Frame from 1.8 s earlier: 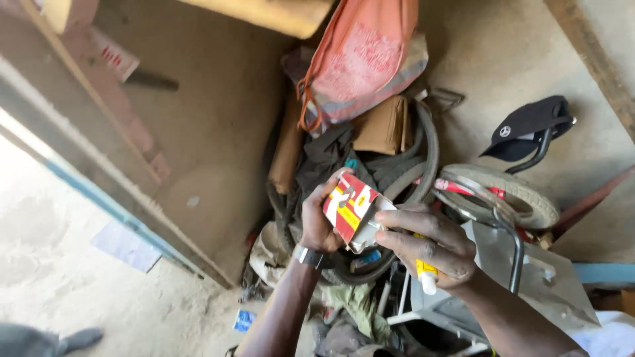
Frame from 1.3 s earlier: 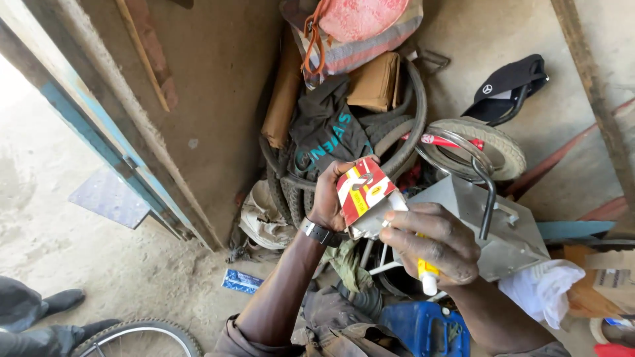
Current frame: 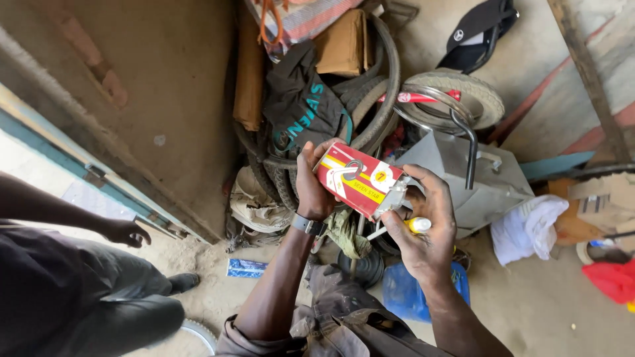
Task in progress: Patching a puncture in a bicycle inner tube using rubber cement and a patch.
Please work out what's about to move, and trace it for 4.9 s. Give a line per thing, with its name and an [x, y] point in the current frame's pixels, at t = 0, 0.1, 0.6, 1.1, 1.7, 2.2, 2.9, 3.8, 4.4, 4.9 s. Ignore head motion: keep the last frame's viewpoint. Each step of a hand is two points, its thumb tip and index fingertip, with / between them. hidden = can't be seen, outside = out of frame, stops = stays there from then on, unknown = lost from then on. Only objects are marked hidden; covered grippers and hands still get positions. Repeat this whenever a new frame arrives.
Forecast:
red and yellow cardboard box: [359, 179] [372, 188] [391, 206] [397, 224] [404, 239] [406, 243] [410, 239] [408, 311] [410, 290] [364, 234]
yellow glue tube with white cap: [417, 225] [429, 232] [478, 231] [482, 232] [471, 244] [467, 248] [469, 240] [473, 328] [476, 301] [426, 233]
left hand: [308, 142]/[339, 141] [320, 152]/[346, 146] [374, 175]/[384, 169] [385, 194]/[391, 190] [392, 206]/[398, 204] [396, 213]/[402, 211] [393, 217]/[400, 214] [408, 294]/[407, 280] [415, 302]/[410, 260] [336, 229]/[351, 224]
right hand: [386, 210]/[410, 172] [402, 218]/[428, 179] [454, 222]/[451, 205] [491, 232]/[482, 219] [465, 248]/[475, 238] [484, 254]/[466, 233] [475, 247]/[482, 241] [476, 339]/[487, 333] [474, 306]/[487, 298] [429, 237]/[440, 229]

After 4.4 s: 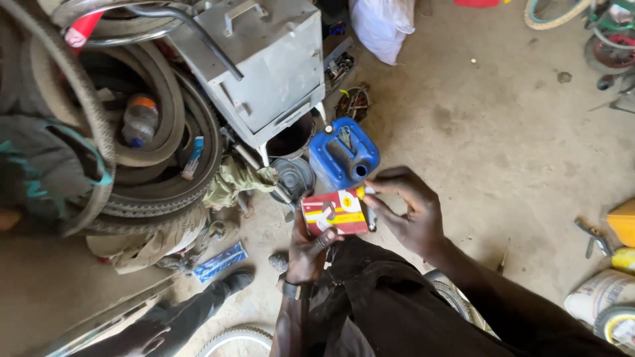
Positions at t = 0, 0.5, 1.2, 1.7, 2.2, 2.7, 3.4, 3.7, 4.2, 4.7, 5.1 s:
red and yellow cardboard box: [334, 213] [253, 212] [165, 279] [113, 349] outside outside outside hidden hidden hidden hidden
yellow glue tube with white cap: [362, 192] [236, 205] hidden hidden hidden hidden hidden hidden hidden hidden hidden
left hand: [335, 230]/[309, 192] [214, 247]/[229, 221] [99, 311]/[114, 259] outside outside outside outside outside outside outside [209, 303]/[219, 295]
right hand: [366, 198]/[367, 181] [243, 206]/[242, 188] [144, 325]/[121, 334] [142, 353]/[118, 355] outside outside outside unknown

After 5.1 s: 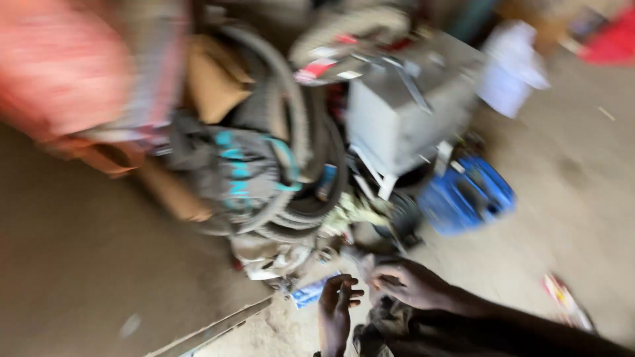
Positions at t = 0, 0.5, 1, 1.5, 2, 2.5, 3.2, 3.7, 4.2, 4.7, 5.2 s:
left hand: [346, 284]/[351, 279] [416, 299]/[415, 286] [532, 291]/[528, 285] outside [622, 151]/[613, 154] [605, 59]/[593, 66] [508, 134]/[504, 134] [503, 137]/[500, 139] stops
right hand: [380, 286]/[376, 286] [461, 284]/[447, 272] outside outside outside [623, 63]/[609, 68] [446, 132]/[438, 132] [441, 136]/[439, 138] [438, 142]/[429, 142] [444, 140]/[438, 140] [452, 130]/[440, 137]

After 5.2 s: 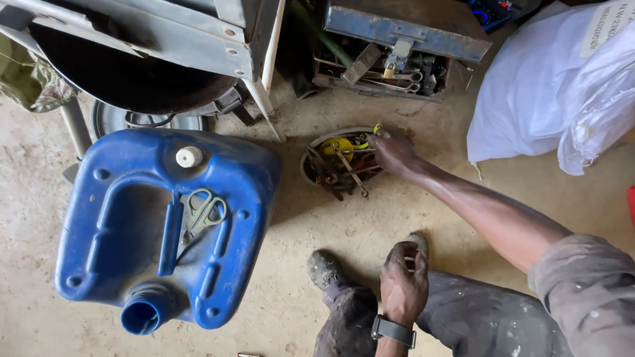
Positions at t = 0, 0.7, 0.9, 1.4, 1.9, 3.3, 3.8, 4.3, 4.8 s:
squeezed yellow rubber cement tube: hidden [426, 278] outside hidden hidden hidden hidden hidden hidden
left hand: [421, 258]/[418, 249] outside/[409, 330] outside unknown
right hand: [394, 148]/[368, 139] [499, 279]/[479, 236] outside unknown

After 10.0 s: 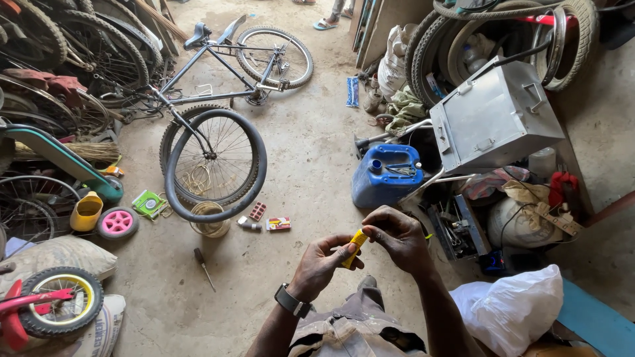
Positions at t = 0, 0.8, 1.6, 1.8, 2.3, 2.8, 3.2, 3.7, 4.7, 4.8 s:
squeezed yellow rubber cement tube: [353, 248] [348, 243] [343, 242] [338, 235] [329, 223] [292, 214] [257, 189] [248, 118] [177, 96] [166, 101]
left hand: [352, 249]/[360, 240] [359, 251]/[358, 236] [352, 249]/[347, 236] [345, 244]/[342, 231] [334, 232]/[332, 218] [296, 219]/[293, 206] [261, 191]/[256, 180] [233, 144]/[231, 135] [146, 144]/[153, 139] [134, 146]/[142, 142]
right hand: [365, 233]/[365, 225] [358, 234]/[362, 229] [398, 217]/[385, 208] [460, 189]/[459, 174] [361, 227]/[353, 220] [302, 232]/[294, 220] [260, 202]/[253, 198] [245, 133]/[239, 128] [176, 107]/[175, 101] [166, 111]/[165, 104]

